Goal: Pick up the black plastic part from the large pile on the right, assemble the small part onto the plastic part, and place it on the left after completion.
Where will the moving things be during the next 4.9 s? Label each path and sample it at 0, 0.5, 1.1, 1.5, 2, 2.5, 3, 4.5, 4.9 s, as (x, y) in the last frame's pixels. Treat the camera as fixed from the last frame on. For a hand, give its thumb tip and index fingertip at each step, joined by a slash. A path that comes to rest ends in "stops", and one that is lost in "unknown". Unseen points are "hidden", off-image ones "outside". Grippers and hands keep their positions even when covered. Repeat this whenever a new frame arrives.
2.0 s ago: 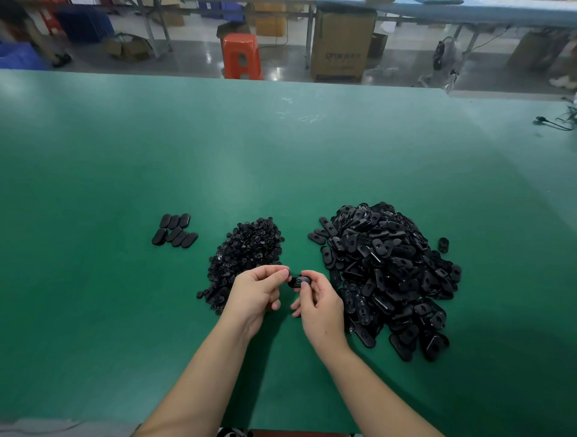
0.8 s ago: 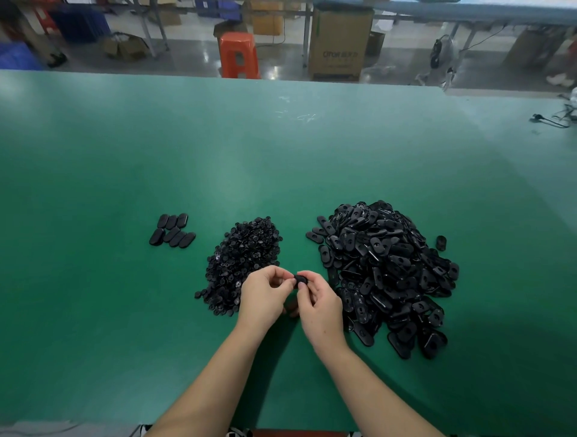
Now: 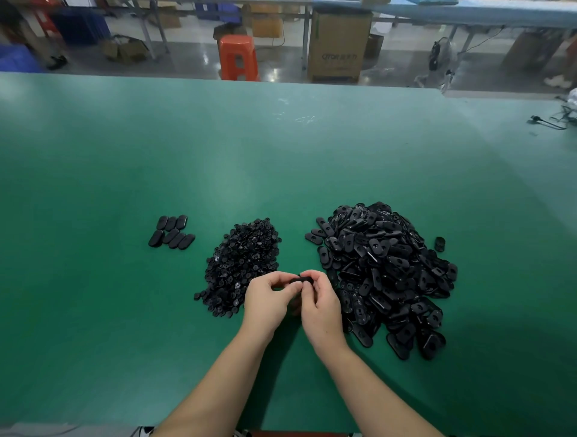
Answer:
black oval plastic part: (303, 280) (303, 280) (304, 281) (303, 281) (303, 282) (301, 282) (244, 244) hidden (187, 226)
left hand: (299, 285)/(302, 280) (294, 282)/(301, 281) (295, 284)/(299, 287) (296, 285)/(297, 289) (289, 284)/(298, 286) (297, 284)/(299, 274) (244, 249)/(238, 239) (205, 222)/(195, 210) (323, 253)/(320, 238)
right hand: (305, 284)/(299, 279) (304, 283)/(299, 277) (302, 285)/(298, 279) (302, 286)/(297, 279) (301, 285)/(299, 280) (307, 282)/(300, 278) (302, 281)/(298, 274) (297, 283)/(290, 284) (294, 288)/(286, 291)

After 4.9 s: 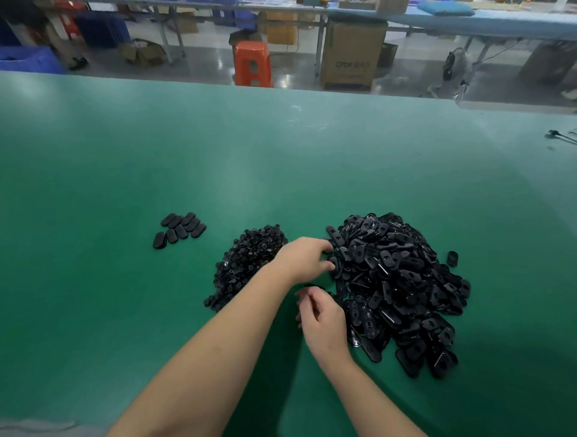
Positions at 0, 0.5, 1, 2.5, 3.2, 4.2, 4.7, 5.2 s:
black oval plastic part: (335, 267) (329, 262) (326, 260) (310, 287) stops
small black round piece: hidden hidden hidden hidden hidden (265, 251) (289, 267) (300, 278)
left hand: (333, 264)/(331, 248) (329, 273)/(329, 254) (327, 253)/(327, 249) (256, 255)/(255, 252) (254, 245)/(258, 244) (261, 252)/(266, 253) (289, 272)/(287, 265) (294, 281)/(299, 281)
right hand: (303, 297)/(295, 301) (304, 297)/(297, 304) (306, 294)/(302, 295) (311, 293)/(305, 289) (310, 292)/(306, 290) (310, 293)/(304, 288) (310, 294)/(304, 288) (313, 293)/(310, 292)

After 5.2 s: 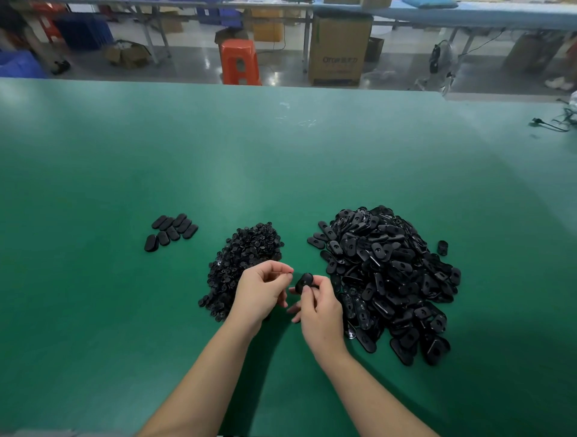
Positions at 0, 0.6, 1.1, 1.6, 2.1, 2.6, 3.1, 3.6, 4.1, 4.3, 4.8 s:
left hand: (288, 277)/(292, 276) (292, 284)/(297, 282) (288, 275)/(293, 273) (289, 278)/(295, 279) (287, 276)/(293, 277) (290, 279)/(295, 280) (296, 282)/(298, 277) (295, 284)/(300, 284) (295, 287)/(296, 287) stops

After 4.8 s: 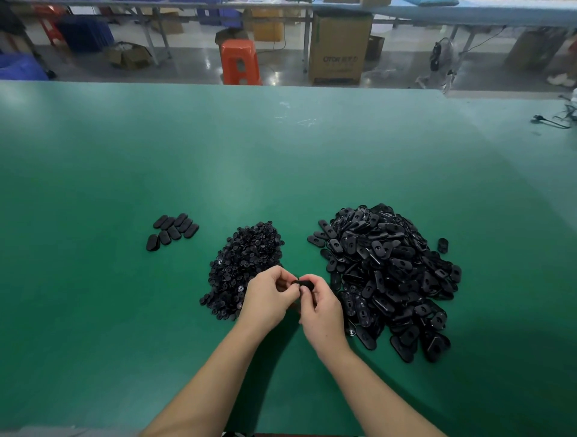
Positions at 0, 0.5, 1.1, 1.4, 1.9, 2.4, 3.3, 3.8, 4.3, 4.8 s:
black oval plastic part: (304, 285) (304, 285) (304, 284) (302, 284) (270, 249) (182, 248) (180, 239) stops
black oval plastic part: hidden hidden hidden hidden hidden hidden hidden (348, 260) (293, 289) (297, 282)
left hand: (297, 287)/(296, 288) (292, 283)/(299, 285) (293, 282)/(298, 284) (298, 285)/(305, 274) (266, 257)/(265, 243) (182, 250)/(171, 245) (183, 262)/(183, 249) (183, 261)/(184, 250) (183, 262)/(184, 251) (192, 259)/(200, 247)
right hand: (303, 288)/(297, 282) (301, 288)/(299, 284) (302, 286)/(298, 284) (307, 284)/(305, 275) (302, 286)/(302, 275) (299, 286)/(299, 277) (339, 268)/(342, 262) (343, 259)/(343, 259) (294, 289)/(296, 269) (300, 292)/(298, 275)

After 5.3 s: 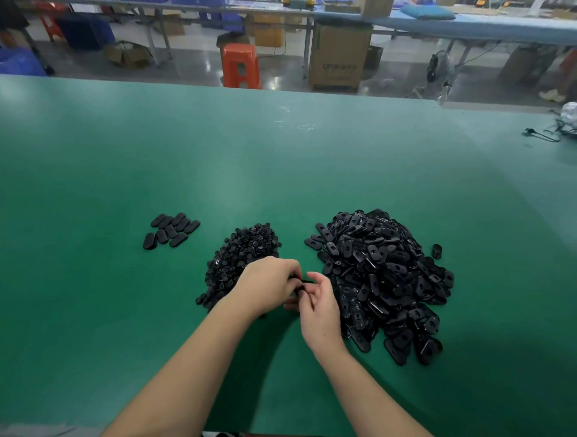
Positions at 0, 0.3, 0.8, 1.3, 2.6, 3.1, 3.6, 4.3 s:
left hand: (298, 273)/(300, 270) (294, 268)/(293, 274) (270, 261)/(271, 259) (245, 262)/(244, 257) (283, 285)/(286, 286) (292, 285)/(296, 288) stops

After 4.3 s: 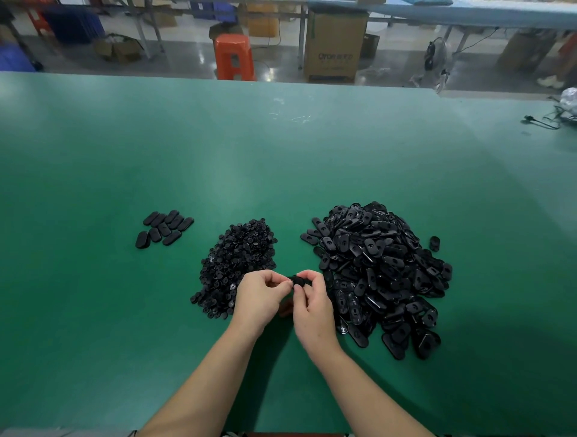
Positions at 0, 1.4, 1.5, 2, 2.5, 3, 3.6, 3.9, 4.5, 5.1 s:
black oval plastic part: (299, 281) (299, 280) (299, 281) (299, 282) (301, 281) (299, 282) (298, 283) (299, 284) (238, 240) (185, 247)
left hand: (288, 283)/(290, 286) (292, 287)/(295, 286) (291, 286)/(296, 286) (292, 289)/(296, 287) (294, 289)/(297, 289) (292, 290)/(296, 291) (289, 284)/(292, 291) (290, 284)/(292, 292) (236, 245)/(239, 242) (176, 245)/(170, 248)

